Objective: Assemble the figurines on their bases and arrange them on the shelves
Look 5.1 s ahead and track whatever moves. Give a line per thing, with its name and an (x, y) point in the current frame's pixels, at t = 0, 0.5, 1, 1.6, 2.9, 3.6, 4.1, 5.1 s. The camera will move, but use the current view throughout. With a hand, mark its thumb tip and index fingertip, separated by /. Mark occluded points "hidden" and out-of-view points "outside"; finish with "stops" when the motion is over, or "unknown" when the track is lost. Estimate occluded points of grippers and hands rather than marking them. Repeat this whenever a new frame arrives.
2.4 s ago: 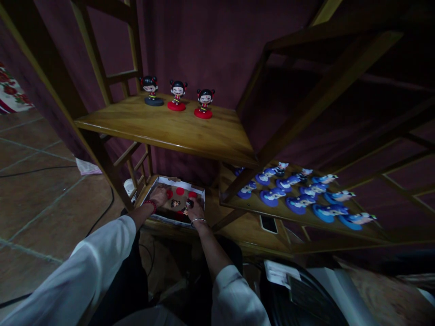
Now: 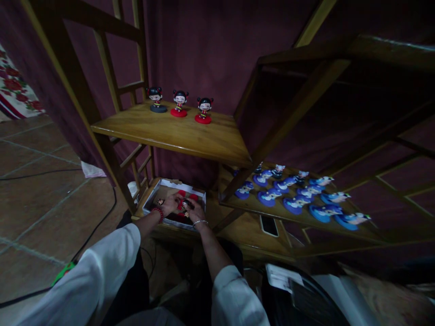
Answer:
small black-haired doll figurine: (186, 205) (186, 205) (185, 203) (182, 205) (184, 206) (182, 206) (187, 212) (189, 215)
round red figurine base: (179, 202) (180, 205) (179, 205) (176, 210) (179, 210) (176, 210) (179, 218) (182, 222)
left hand: (178, 202)/(184, 199) (180, 204)/(183, 200) (181, 207)/(183, 201) (183, 204)/(181, 201) (178, 213)/(181, 204) (177, 215)/(178, 205) (182, 222)/(180, 214) (186, 227)/(185, 219)
right hand: (185, 205)/(186, 200) (185, 204)/(185, 200) (185, 203)/(185, 198) (184, 206)/(183, 197) (182, 208)/(185, 200) (181, 210)/(183, 200) (184, 215)/(187, 206) (187, 219)/(190, 208)

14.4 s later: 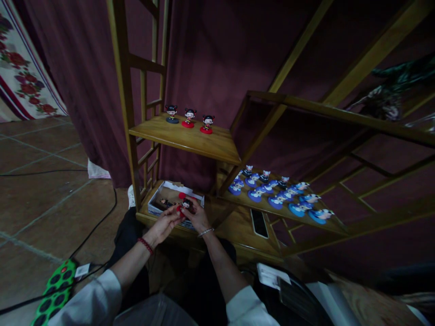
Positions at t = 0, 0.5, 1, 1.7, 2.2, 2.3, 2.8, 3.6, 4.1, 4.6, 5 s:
round red figurine base: (180, 211) (180, 210) (180, 210) (180, 209) (180, 210) (180, 210) (181, 212) (180, 218) stops
right hand: (183, 210)/(185, 198) (183, 209)/(184, 198) (182, 209)/(184, 198) (183, 205)/(184, 196) (185, 202)/(184, 196) (185, 202)/(184, 196) (185, 203)/(184, 197) (185, 208)/(183, 200) stops

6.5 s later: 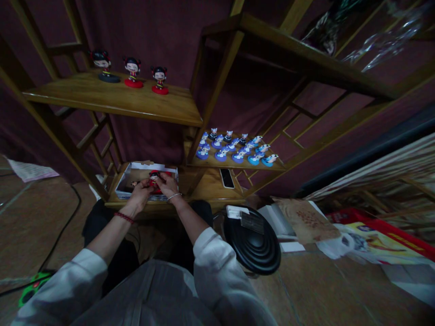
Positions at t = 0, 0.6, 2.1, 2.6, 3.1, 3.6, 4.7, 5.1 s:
small black-haired doll figurine: (154, 178) (151, 183) (153, 180) (151, 178) (149, 178) (148, 176) (146, 176) (146, 168)
round red figurine base: (152, 186) (149, 190) (152, 187) (149, 186) (150, 185) (148, 183) (148, 185) (148, 178)
left hand: (158, 188)/(157, 180) (155, 191)/(152, 185) (155, 189)/(152, 182) (154, 188)/(152, 179) (151, 186)/(150, 178) (151, 186)/(149, 176) (149, 190)/(148, 178) (147, 183)/(146, 170)

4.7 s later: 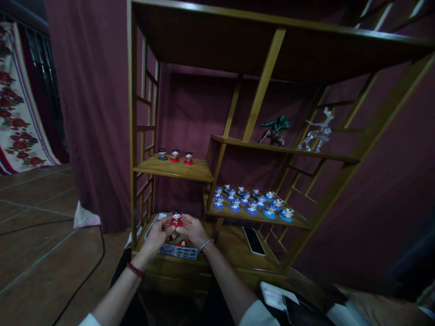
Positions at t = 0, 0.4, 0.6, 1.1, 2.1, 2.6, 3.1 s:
small black-haired doll figurine: (176, 216) (178, 208) (178, 207) (178, 202) (175, 186) (179, 175) (184, 166)
round red figurine base: (176, 224) (178, 216) (178, 214) (178, 210) (176, 194) (178, 182) (184, 173)
left hand: (177, 227)/(177, 218) (178, 219)/(177, 211) (178, 218)/(176, 210) (179, 213)/(177, 207) (175, 197)/(171, 194) (177, 185)/(174, 182) (182, 176)/(181, 173)
right hand: (175, 230)/(177, 217) (177, 223)/(178, 208) (177, 221)/(178, 207) (178, 216)/(179, 201) (175, 201)/(175, 187) (177, 188)/(177, 176) (182, 178)/(184, 166)

